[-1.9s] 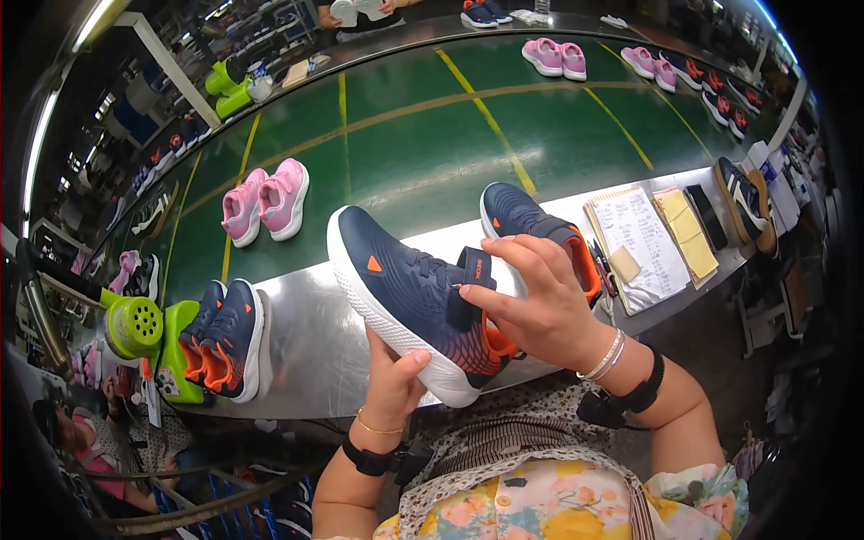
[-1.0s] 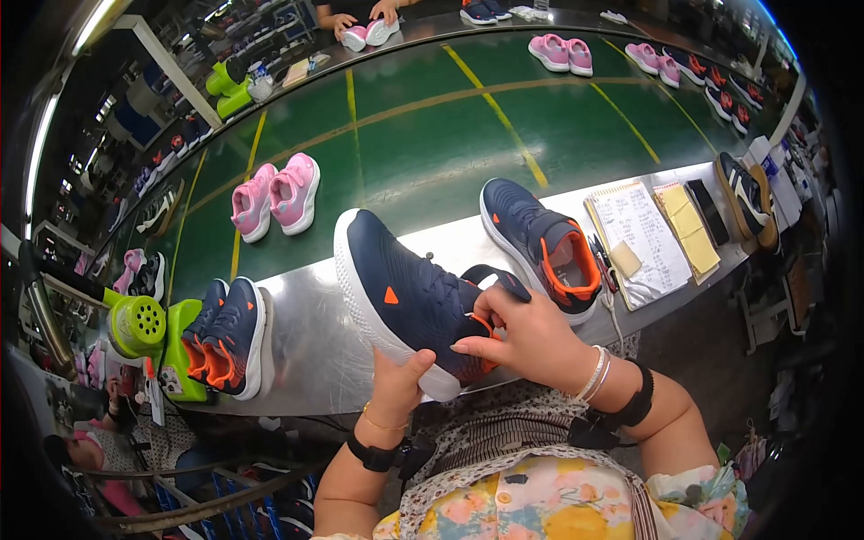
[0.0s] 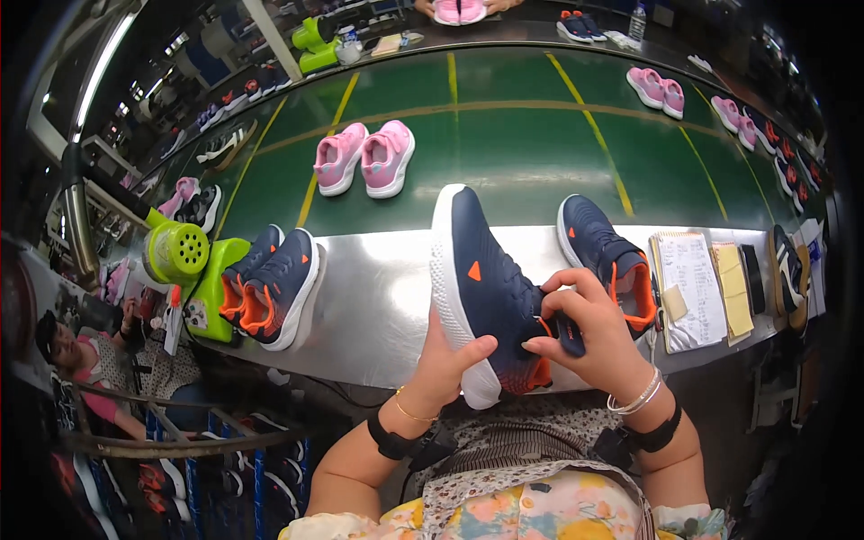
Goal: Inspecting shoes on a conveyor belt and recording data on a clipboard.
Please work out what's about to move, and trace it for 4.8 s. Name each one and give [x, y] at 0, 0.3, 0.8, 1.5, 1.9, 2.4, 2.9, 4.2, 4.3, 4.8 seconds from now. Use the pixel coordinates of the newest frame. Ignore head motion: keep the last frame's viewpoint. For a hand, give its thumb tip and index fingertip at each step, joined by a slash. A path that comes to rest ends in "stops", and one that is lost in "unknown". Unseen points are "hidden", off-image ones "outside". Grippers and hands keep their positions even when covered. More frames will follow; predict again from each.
navy and orange sneaker: [489, 297] [481, 303] [497, 290] [514, 292] [448, 298] [470, 316] [454, 313] [464, 327] [462, 326] [470, 321]
left hand: [491, 341]/[472, 279] [503, 355]/[443, 280] [505, 359]/[435, 294] [523, 360]/[453, 291] [493, 384]/[399, 294] [469, 383]/[451, 300] [450, 368]/[454, 305] [424, 340]/[468, 317] [424, 342]/[468, 313] [465, 351]/[465, 302]
right hand: [531, 349]/[551, 317] [531, 359]/[543, 327] [532, 354]/[527, 305] [539, 354]/[530, 310] [497, 355]/[490, 340] [509, 356]/[507, 355] [500, 384]/[494, 331] [516, 388]/[504, 376] [531, 374]/[522, 358] [570, 307]/[576, 293]

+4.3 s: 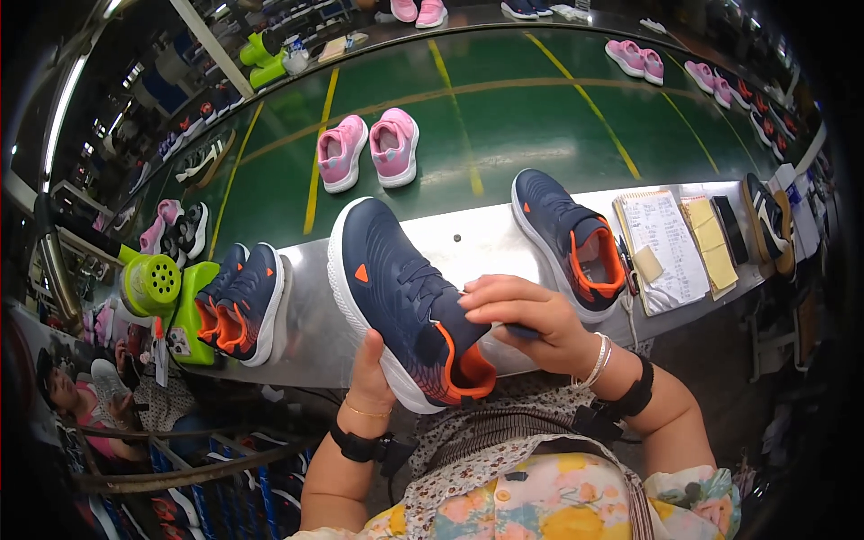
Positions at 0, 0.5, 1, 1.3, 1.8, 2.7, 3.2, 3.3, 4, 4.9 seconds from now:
navy and orange sneaker: [408, 305] [415, 299] [418, 293] [422, 289] [404, 278] [431, 290] [436, 287] [436, 287] [427, 267] [453, 259]
navy and orange sneaker: [568, 242] [568, 242] [568, 242] [568, 242] [568, 242] [519, 263] [520, 263] [519, 263] [522, 248] [524, 244]
left hand: [373, 327]/[420, 293] [414, 331]/[414, 282] [430, 315]/[389, 266] [436, 307]/[382, 262] [373, 282]/[402, 254] [410, 294]/[411, 268] [407, 292]/[405, 265] [406, 292]/[405, 264] [377, 277]/[415, 263] [418, 268]/[445, 244]
right hand: [486, 346]/[468, 330] [514, 270]/[520, 255] [474, 316]/[490, 308] [477, 328]/[473, 321] [609, 244]/[619, 208] [555, 257]/[545, 232] [545, 261]/[536, 232] [544, 261]/[535, 233] [564, 234]/[536, 221] [561, 238]/[521, 227]

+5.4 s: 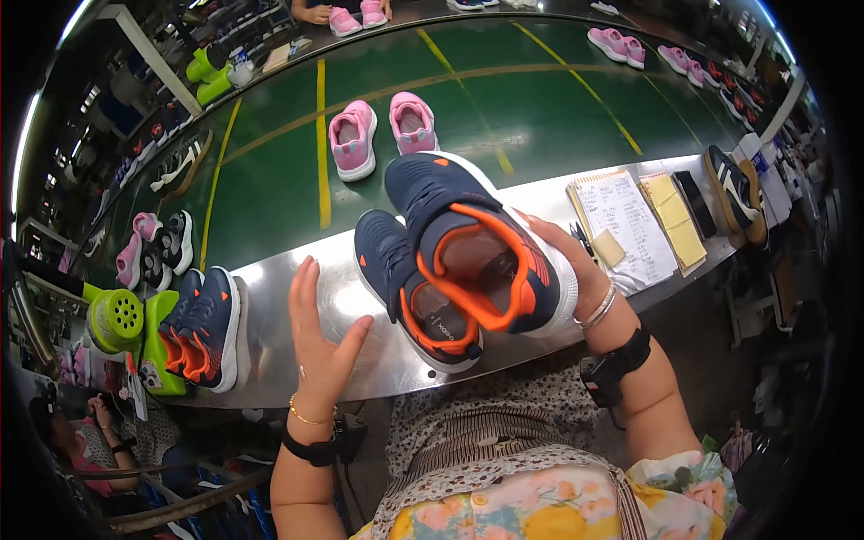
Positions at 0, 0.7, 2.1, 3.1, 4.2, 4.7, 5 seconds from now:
navy and orange sneaker: [479, 243] [387, 320] [377, 339] [381, 348] [458, 235] stops
pink strap sneaker: hidden hidden [281, 173] [281, 173] [268, 164] [248, 309] [271, 329]
pink strap sneaker: hidden hidden [340, 157] [340, 157] [308, 176] [311, 288] [300, 300]
left hand: [371, 318]/[324, 265] [378, 381]/[288, 307] [367, 377]/[303, 362] [376, 380]/[332, 367] [266, 155]/[265, 139] [300, 344]/[317, 342] [259, 344]/[243, 317]
right hand: [526, 223]/[483, 219] [482, 290]/[446, 237] [477, 314]/[452, 261] [491, 323]/[463, 272] [562, 239]/[559, 204] [410, 305]/[376, 258] [357, 371]/[326, 345]

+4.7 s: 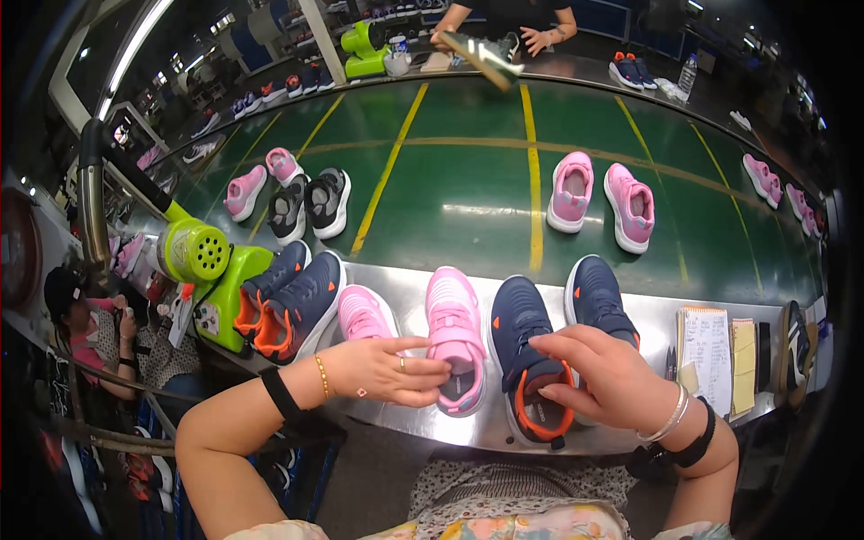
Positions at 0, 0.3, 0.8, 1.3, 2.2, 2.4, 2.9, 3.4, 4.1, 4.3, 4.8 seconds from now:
pink strap sneaker: [367, 321] [377, 346] [400, 355] [389, 349] [387, 349] [383, 353] [359, 349] [357, 352] [364, 342] [350, 340] [346, 346]
pink strap sneaker: [455, 335] [442, 343] [449, 330] [438, 349] [438, 349] [438, 349] [435, 339] [448, 333] [443, 321] [437, 319] [449, 312]
left hand: [407, 374]/[428, 380] [362, 357]/[357, 325] [355, 388]/[359, 372] [355, 381]/[357, 363] [395, 395]/[391, 359] [368, 371]/[349, 335] [346, 382]/[346, 352] [337, 376]/[362, 354] [361, 397]/[351, 353] [366, 402]/[311, 360] [361, 407]/[286, 369]
right hand: [551, 390]/[544, 341] [468, 426]/[451, 395] [419, 416]/[426, 380] [442, 362]/[432, 346] [513, 432]/[517, 415] [477, 435]/[463, 410] [442, 417]/[435, 396] [483, 400]/[493, 382] [467, 420]/[472, 418] [465, 427]/[455, 428] [478, 420]/[468, 426]

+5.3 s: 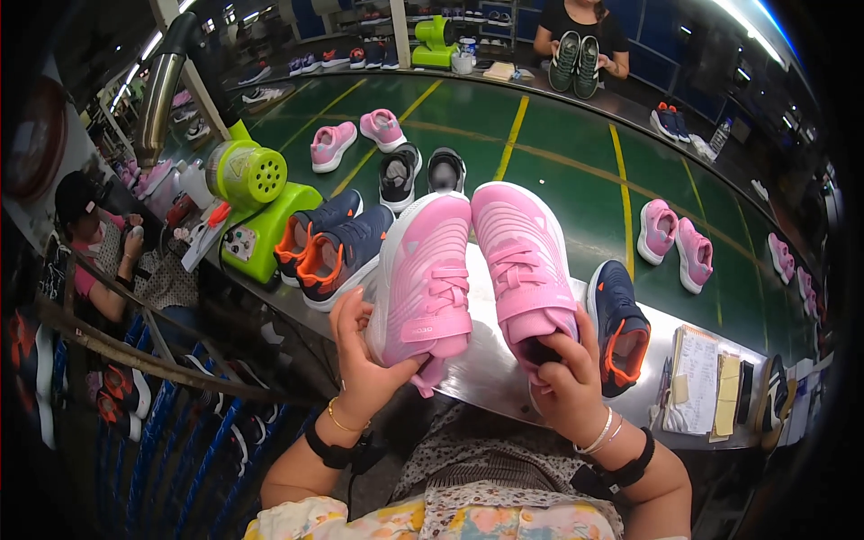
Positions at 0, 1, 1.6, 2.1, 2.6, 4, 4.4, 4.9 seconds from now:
pink strap sneaker: [424, 286] [431, 328] stops
pink strap sneaker: [525, 273] [476, 266] [484, 259] [454, 250] [455, 236] [488, 196] [483, 200] [472, 217]
left hand: [422, 356]/[359, 290] [430, 268]/[419, 230] [435, 255]/[432, 223] [380, 231]/[407, 213] [385, 220]/[420, 206] [446, 193]/[435, 171] [437, 196]/[430, 176] [411, 201]/[433, 191]
right hand: [535, 372]/[543, 373] [589, 342]/[621, 297] [636, 348]/[661, 312] [635, 345]/[659, 312] [635, 329]/[655, 296] [580, 252]/[577, 205] [572, 271]/[566, 235] [569, 272]/[569, 219]

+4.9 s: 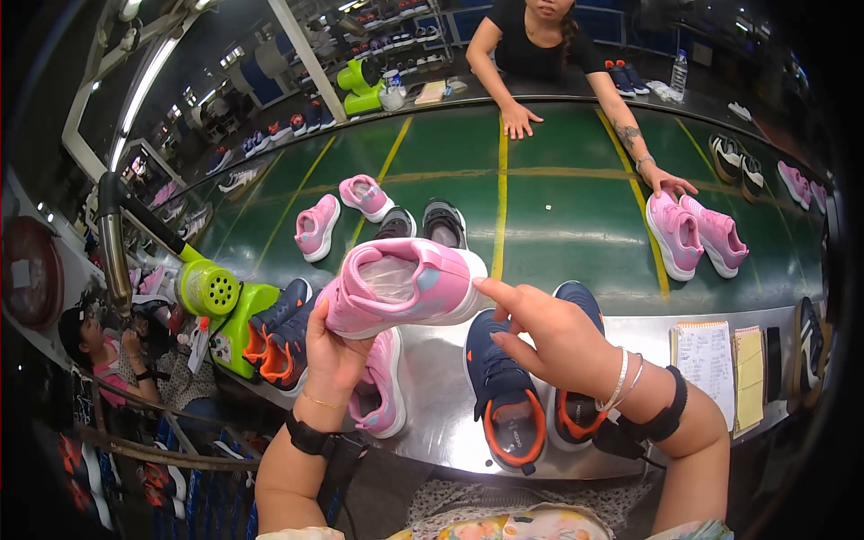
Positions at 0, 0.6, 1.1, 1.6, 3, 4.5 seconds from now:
pink strap sneaker: [379, 385] [379, 385] [349, 389] [346, 396] [540, 169] [559, 150]
pink strap sneaker: [402, 286] [432, 343] [433, 361] [418, 365] [613, 194] [590, 160]
pair of black sneakers: [421, 224] [421, 224] [421, 224] [421, 224] [421, 224] [487, 229]
left hand: [323, 294]/[352, 271] [327, 367]/[332, 347] [344, 410]/[342, 384] [336, 415]/[334, 391] [517, 234]/[528, 216] [512, 288]/[506, 256]
right hand: [506, 340]/[484, 281] [467, 366]/[492, 323] [457, 392]/[482, 337] [440, 402]/[463, 347] [611, 241]/[635, 224] [598, 266]/[609, 241]

